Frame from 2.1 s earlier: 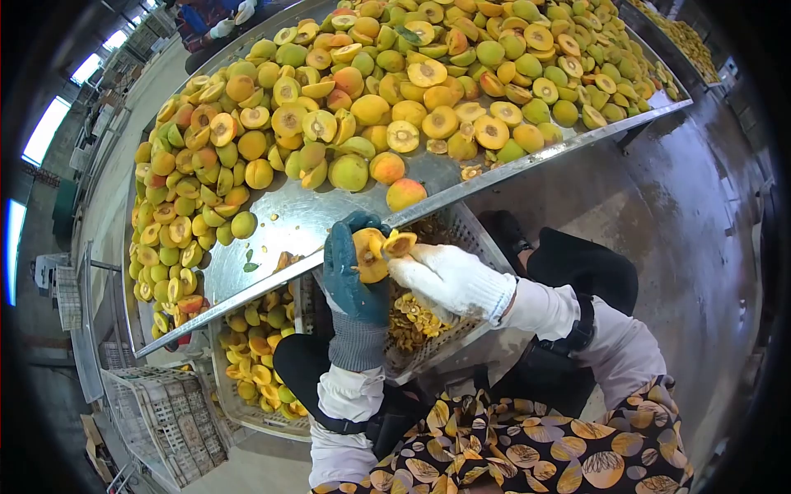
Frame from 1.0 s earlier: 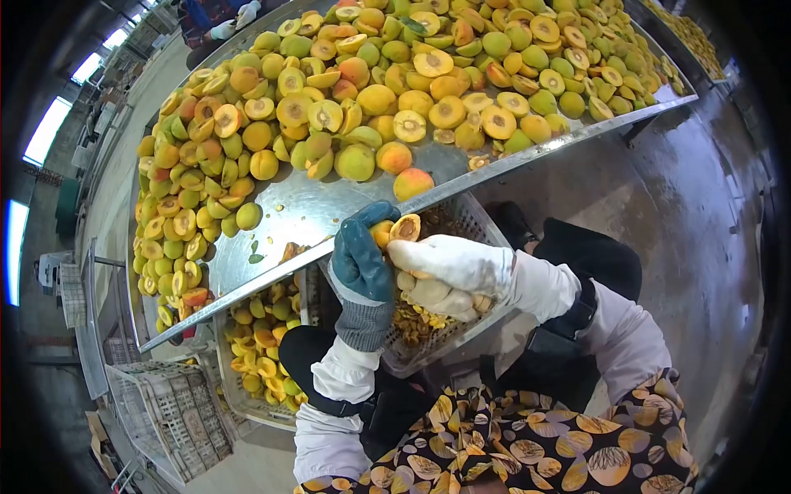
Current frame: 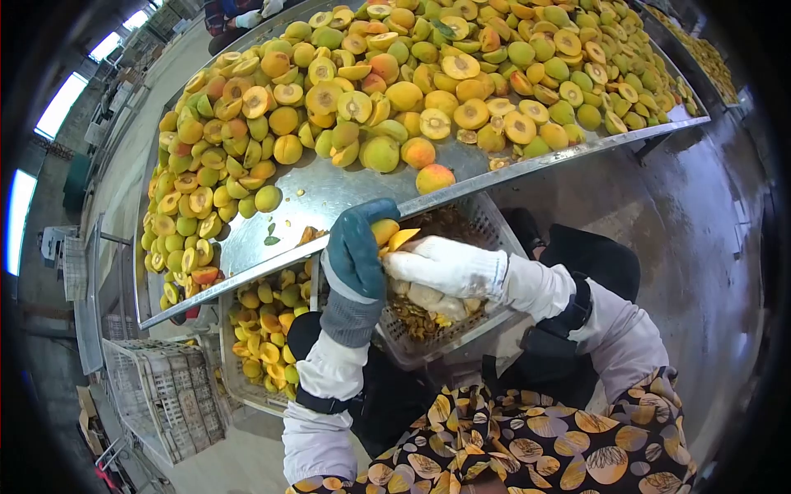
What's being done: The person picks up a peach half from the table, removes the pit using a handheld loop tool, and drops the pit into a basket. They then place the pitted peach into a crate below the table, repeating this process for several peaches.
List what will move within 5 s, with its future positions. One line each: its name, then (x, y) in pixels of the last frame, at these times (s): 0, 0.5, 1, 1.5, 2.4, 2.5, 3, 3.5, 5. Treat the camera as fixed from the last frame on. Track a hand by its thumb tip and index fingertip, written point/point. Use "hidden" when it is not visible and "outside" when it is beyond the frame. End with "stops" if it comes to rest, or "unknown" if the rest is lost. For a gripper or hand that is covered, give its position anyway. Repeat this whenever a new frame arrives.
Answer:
metal loop pitting tool: (395, 248) (401, 249) (430, 235) (448, 229) (435, 256) (419, 258) (406, 245) (396, 234) (410, 243)
green-yellow peach half: (379, 153) (379, 153) (379, 153) (381, 150) (392, 252) (394, 253) (392, 240) (382, 232) (393, 237)
left hand: (355, 218)/(386, 210) (363, 208)/(377, 216) (278, 251)/(274, 265) (403, 159)/(379, 135) (362, 236)/(392, 221) (367, 237)/(393, 218) (364, 236)/(386, 221) (347, 227)/(374, 206) (362, 243)/(381, 210)
right hand: (386, 261)/(398, 283) (381, 273)/(392, 253) (424, 253)/(438, 237) (445, 250)/(459, 231) (432, 275)/(449, 271) (417, 282)/(435, 268) (413, 272)/(411, 257) (401, 266)/(402, 255) (409, 260)/(427, 252)

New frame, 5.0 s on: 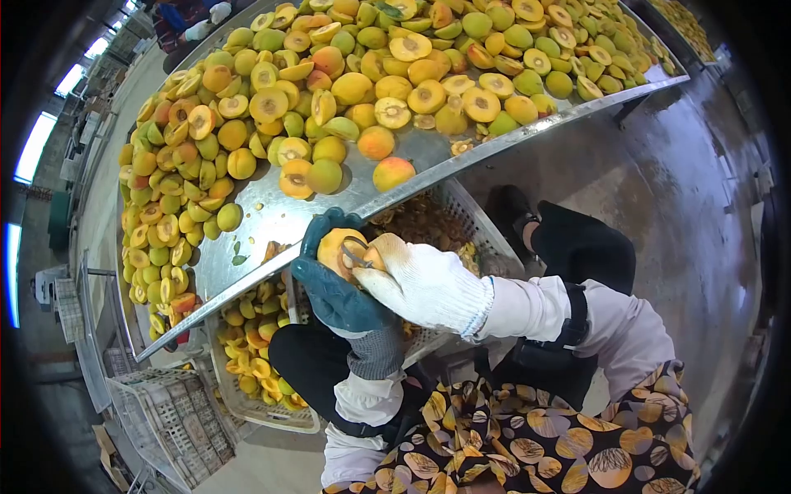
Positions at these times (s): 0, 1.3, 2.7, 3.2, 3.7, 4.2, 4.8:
metal loop pitting tool: (362, 256) (376, 259) (353, 242) (352, 244) (353, 239) (370, 232) (378, 224)
green-yellow peach half: (342, 252) (295, 285) hidden hidden hidden hidden hidden
orange peach half: (297, 179) (297, 179) (334, 237) (332, 234) (332, 230) (354, 222) (362, 214)
left hand: (306, 267)/(325, 225) (269, 259)/(301, 263) (291, 231)/(321, 208) (294, 239)/(314, 209) (300, 245)/(312, 207) (328, 230)/(330, 200) (345, 227)/(344, 201)
right hand: (362, 275)/(384, 261) (378, 282)/(393, 257) (350, 265)/(374, 245) (352, 268)/(363, 252) (351, 259)/(370, 255) (369, 249)/(380, 253) (374, 239)/(388, 257)

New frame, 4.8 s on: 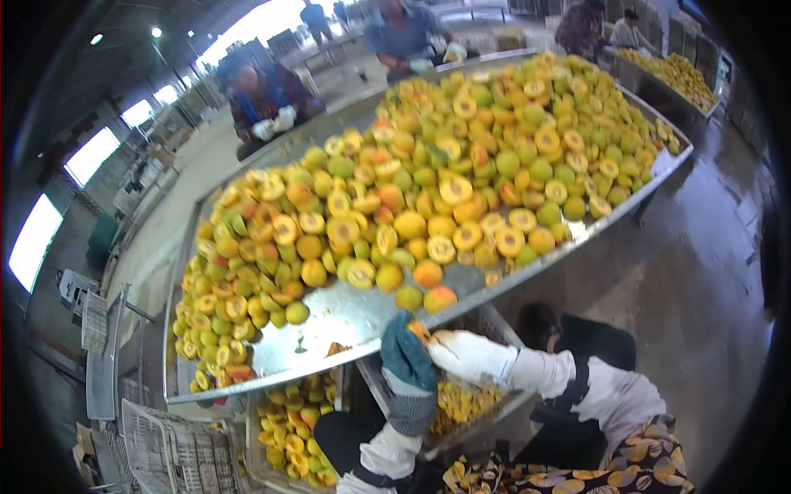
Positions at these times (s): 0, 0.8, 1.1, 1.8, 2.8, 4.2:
metal loop pitting tool: (428, 337) (433, 328) (428, 329) (431, 292) (411, 334) (413, 343)
orange peach half: (418, 330) (424, 321) (418, 321) (402, 310) (397, 328) (404, 334)
left hand: (407, 337)/(405, 319) (409, 326)/(410, 305) (408, 329)/(404, 304) (381, 316)/(394, 303) (370, 327)/(386, 309) (378, 343)/(391, 314)
right hand: (425, 347)/(432, 361) (434, 337)/(440, 364) (431, 343)/(436, 365) (412, 324)/(422, 312) (410, 347)/(426, 339) (409, 354)/(421, 366)

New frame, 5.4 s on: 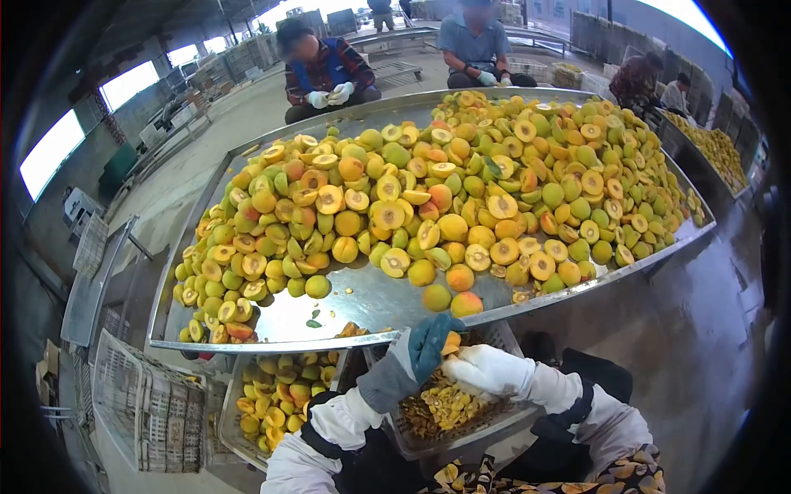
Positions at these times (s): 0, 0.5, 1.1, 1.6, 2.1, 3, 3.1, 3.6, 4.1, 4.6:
metal loop pitting tool: (454, 352) hidden hidden (417, 366) (442, 340) (435, 342) (434, 344) (430, 337) (426, 351) hidden
yellow peach half: hidden hidden hidden (314, 298) (420, 337) (422, 334) (421, 333) (414, 333) (421, 340) (437, 343)
left hand: (441, 328)/(452, 330) (266, 216)/(248, 199) (323, 279)/(309, 260) (314, 297)/(314, 277) (417, 322)/(422, 311) (404, 332)/(423, 317) (402, 328)/(423, 316) (385, 324)/(413, 310) (391, 329)/(425, 322) (422, 321)/(447, 333)
right hand: (446, 367)/(461, 378) (465, 399)/(483, 388) (460, 418)/(477, 406) (412, 382)/(425, 377) (441, 348)/(441, 364) (431, 352)/(430, 373) (426, 355)/(426, 359) (426, 350)/(431, 354) (424, 356)/(428, 384) (434, 361)/(441, 385)

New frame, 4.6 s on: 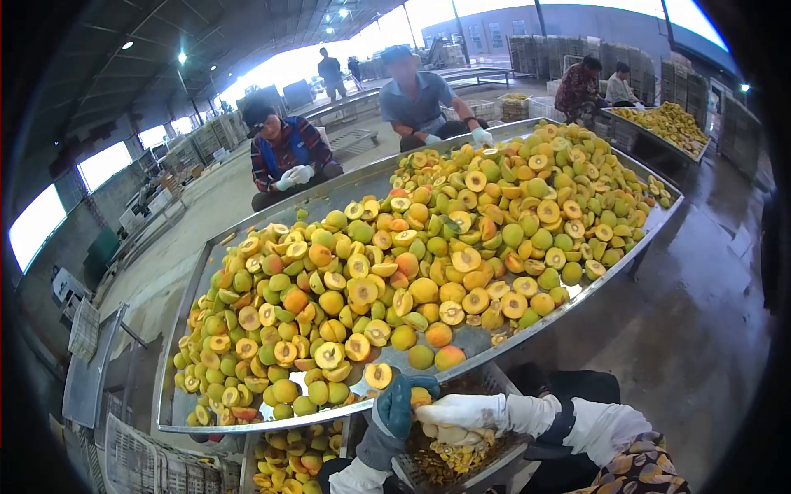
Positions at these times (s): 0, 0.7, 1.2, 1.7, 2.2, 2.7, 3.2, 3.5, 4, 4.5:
metal loop pitting tool: hidden hidden hidden (426, 396) (438, 375) (447, 379) (454, 371) (469, 357) (470, 361) (461, 383)
yellow-orange peach half: hidden hidden hidden (360, 363) (422, 376) (433, 381) (447, 361) (462, 347) (465, 350) (453, 358)
left hand: (402, 381)/(429, 387) (286, 394)/(269, 384) (293, 397)/(290, 373) (339, 361)/(361, 348) (403, 364)/(423, 358) (423, 364)/(434, 360) (431, 357)/(438, 345) (445, 341)/(457, 330) (447, 345)/(457, 335) (439, 358)/(443, 342)
right hand: (420, 413)/(433, 432) (453, 442)/(465, 432) (452, 450)/(466, 439) (423, 405)/(429, 409) (436, 390)/(452, 383) (444, 389)/(451, 399) (452, 387)/(455, 387) (475, 361)/(474, 396) (472, 365)/(477, 398) (461, 370)/(463, 405)

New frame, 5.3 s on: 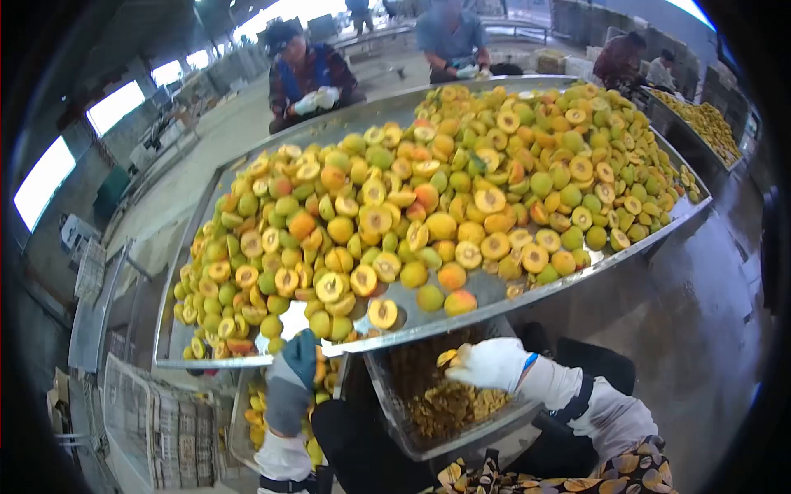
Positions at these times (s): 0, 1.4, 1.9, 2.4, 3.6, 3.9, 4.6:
metal loop pitting tool: (455, 361) (446, 337) (452, 332) (463, 313) (439, 324) (442, 329) hidden
green-yellow peach half: hidden (429, 332) (437, 323) (437, 328) (430, 319) (435, 319) (447, 326)
left hand: (311, 335)/(318, 346) (418, 315)/(428, 306) (414, 315)/(438, 301) (434, 326)/(434, 311) (413, 306)/(428, 293) (411, 316)/(425, 298) (432, 307)/(449, 305)
right hand: (449, 376)/(469, 365) (443, 345)/(457, 353) (446, 340)/(442, 351) (447, 341)/(460, 331) (443, 328)/(446, 364) (439, 338)/(446, 366) (442, 347)/(455, 374)

